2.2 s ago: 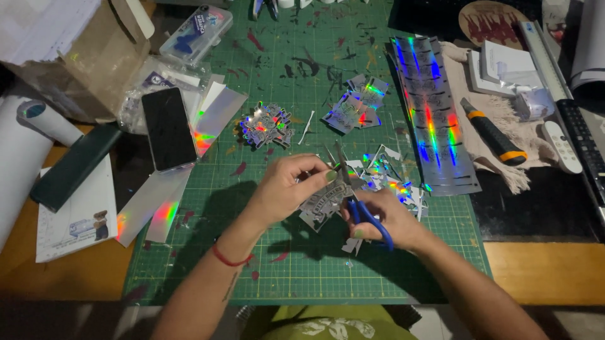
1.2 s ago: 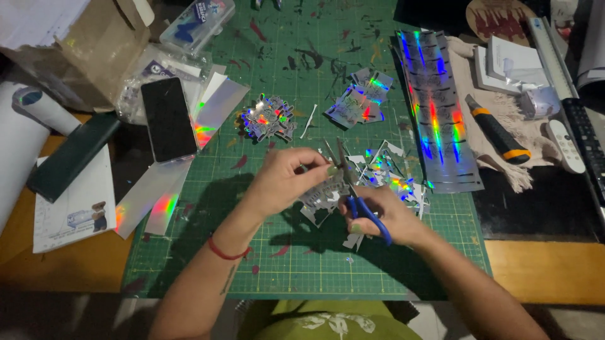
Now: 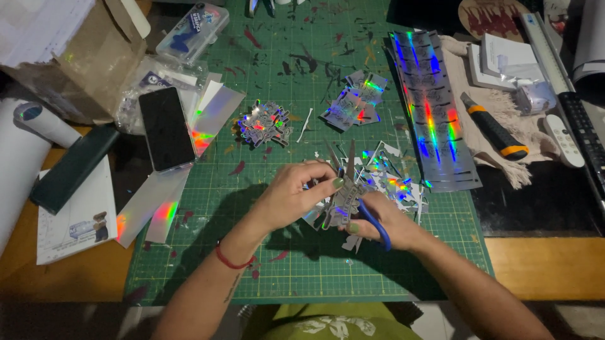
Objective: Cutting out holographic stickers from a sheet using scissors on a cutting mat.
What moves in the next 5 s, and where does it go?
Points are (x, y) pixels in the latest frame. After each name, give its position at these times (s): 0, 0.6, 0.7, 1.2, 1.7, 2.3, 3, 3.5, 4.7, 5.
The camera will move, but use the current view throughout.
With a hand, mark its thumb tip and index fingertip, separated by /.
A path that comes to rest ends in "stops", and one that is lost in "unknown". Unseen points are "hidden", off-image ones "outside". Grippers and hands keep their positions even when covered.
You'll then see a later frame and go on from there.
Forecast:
holographic sticker piece with lettering: (343, 203) (329, 183) (326, 181) (334, 194) (334, 195) (340, 197) (346, 200) (347, 199) (332, 194) (327, 190)
left hand: (338, 181)/(336, 192) (323, 168)/(328, 164) (321, 167)/(326, 161) (330, 176)/(333, 178) (327, 171)/(329, 177) (332, 172)/(331, 181) (334, 174)/(335, 185) (335, 171)/(337, 183) (328, 167)/(329, 171) (326, 165)/(328, 168)
right hand: (343, 225)/(348, 231) (347, 218)/(348, 221) (346, 221)/(347, 223) (345, 224)/(345, 216) (344, 221)/(345, 216) (340, 226)/(350, 223) (341, 223)/(350, 223) (347, 220)/(341, 219) stops

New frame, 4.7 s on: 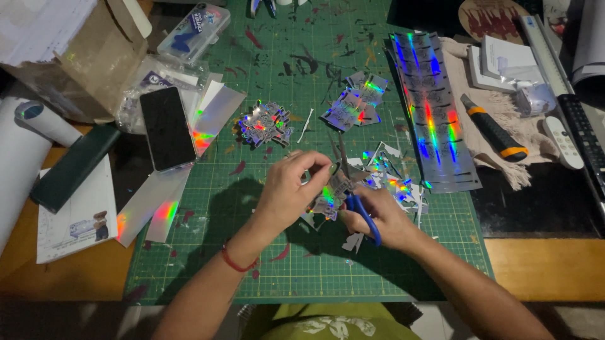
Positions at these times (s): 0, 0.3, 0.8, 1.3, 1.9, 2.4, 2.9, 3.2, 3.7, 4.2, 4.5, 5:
blue-handled scissors: (350, 193) (349, 192) (349, 191) (349, 195) (350, 195) (348, 196) (353, 191) (368, 177) (357, 186) stops
holographic sticker piece with lettering: (333, 194) (328, 190) (326, 188) (327, 189) (328, 190) (318, 192) (317, 182) (329, 159) (322, 169) stops
left hand: (329, 167)/(330, 171) (327, 165)/(329, 168) (323, 166)/(330, 166) (332, 169)/(333, 177) (333, 170)/(331, 176) (322, 172)/(322, 175) (321, 172)/(326, 168) (325, 177)/(327, 166) (329, 164)/(323, 188) (330, 160)/(321, 188) (328, 162)/(324, 185) (326, 165)/(317, 183)
right hand: (341, 214)/(344, 217) (339, 215)/(341, 216) (340, 215)/(342, 216) (340, 219)/(341, 215) (341, 217)/(340, 213) (341, 220)/(343, 219) (347, 215)/(348, 216) (351, 202)/(352, 201) (345, 212)/(344, 208) (345, 213)/(345, 208) (346, 214)/(347, 213) (347, 215)/(347, 213)

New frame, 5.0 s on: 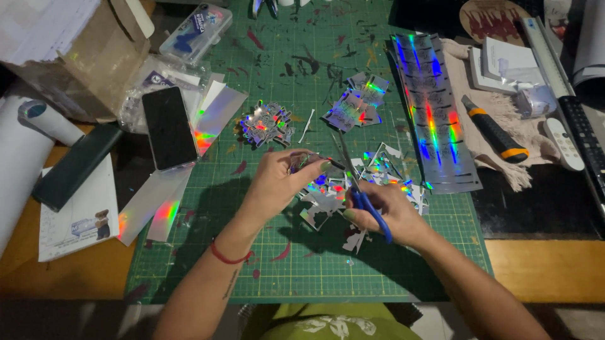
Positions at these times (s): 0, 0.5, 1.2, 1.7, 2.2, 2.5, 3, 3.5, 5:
blue-handled scissors: (356, 188) (369, 177) (367, 177) (352, 194) (352, 193) (353, 192) (352, 193) (358, 188) (351, 191)
holographic sticker piece with lettering: (320, 169) (323, 173) (349, 163) (341, 164) (343, 163) stops
left hand: (328, 166)/(318, 183) (335, 174)/(309, 194) (339, 174)/(343, 184) (329, 168)/(323, 178) (328, 169)/(325, 180) (330, 169)/(325, 181) (325, 169)/(323, 177) (342, 179)/(342, 179) (323, 168)/(320, 183)
right hand: (348, 216)/(348, 214) (356, 201)/(350, 197) (351, 197)/(355, 207) (333, 228)/(338, 210) (339, 223)/(338, 208) (340, 222)/(339, 208) (342, 222)/(344, 211) (346, 217)/(348, 207) (342, 222)/(346, 215)

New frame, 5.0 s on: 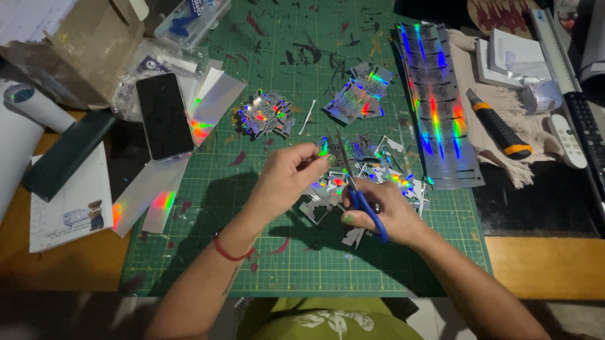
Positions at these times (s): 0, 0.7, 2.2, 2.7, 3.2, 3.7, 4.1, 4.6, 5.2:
holographic sticker piece with lettering: (346, 153) (347, 155) (352, 157) (354, 156) (351, 157) (338, 168) (349, 168) stops
left hand: (324, 161)/(321, 176) (331, 162)/(326, 175) (337, 173)/(338, 181) (341, 175)/(341, 186) (346, 172)/(343, 188) (330, 157)/(327, 161) (340, 171)/(336, 180) (339, 175)/(336, 184) (341, 172)/(342, 178)
right hand: (342, 217)/(346, 210) (344, 219)/(346, 210) (352, 225)/(340, 212) (354, 224)/(343, 213) (347, 220)/(343, 209) (351, 223)/(356, 212) (350, 219)/(351, 216) (344, 216)/(345, 222) (341, 213)/(347, 219)

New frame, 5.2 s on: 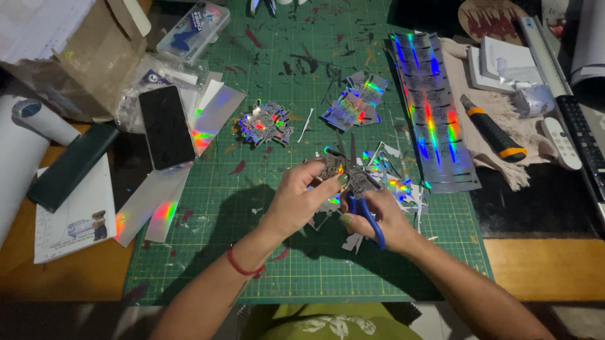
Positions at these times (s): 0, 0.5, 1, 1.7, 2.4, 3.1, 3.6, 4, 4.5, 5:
left hand: (338, 180)/(340, 185) (333, 167)/(329, 163) (332, 172)/(335, 176) (340, 178)/(344, 186) (343, 186)/(348, 193) (341, 180)/(341, 190) (333, 175)/(332, 187) (330, 170)/(332, 182) (326, 166)/(327, 172) (332, 170)/(337, 178)

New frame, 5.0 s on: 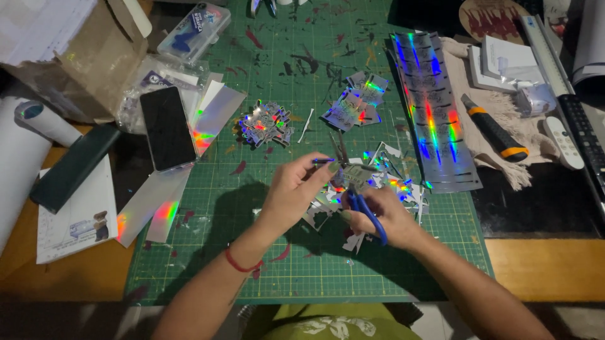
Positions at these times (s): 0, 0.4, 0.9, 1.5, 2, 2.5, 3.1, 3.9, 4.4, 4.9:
blue-handled scissors: (352, 192) (351, 194) (352, 195) (353, 199) (355, 195) (352, 198) (352, 198) (352, 199) (353, 196) (370, 176)
holographic sticker piece with lettering: (349, 177) (348, 182) (351, 185) (346, 187) (346, 187) (347, 189) (346, 189) (347, 190) (343, 190) (335, 187)
left hand: (333, 169)/(338, 178) (331, 170)/(336, 181) (335, 172)/(343, 182) (330, 169)/(331, 186) (332, 167)/(330, 179) (334, 169)/(330, 183) (335, 170)/(332, 183) (335, 170)/(331, 183) (334, 172)/(330, 180) (326, 169)/(321, 178)
right hand: (343, 216)/(346, 223) (342, 221)/(344, 224) (339, 218)/(342, 224) (336, 218)/(346, 224) (340, 219)/(351, 226) (334, 219)/(340, 226) (339, 219)/(343, 222) (334, 221)/(350, 230) (339, 217)/(347, 221) (355, 194)/(351, 200)

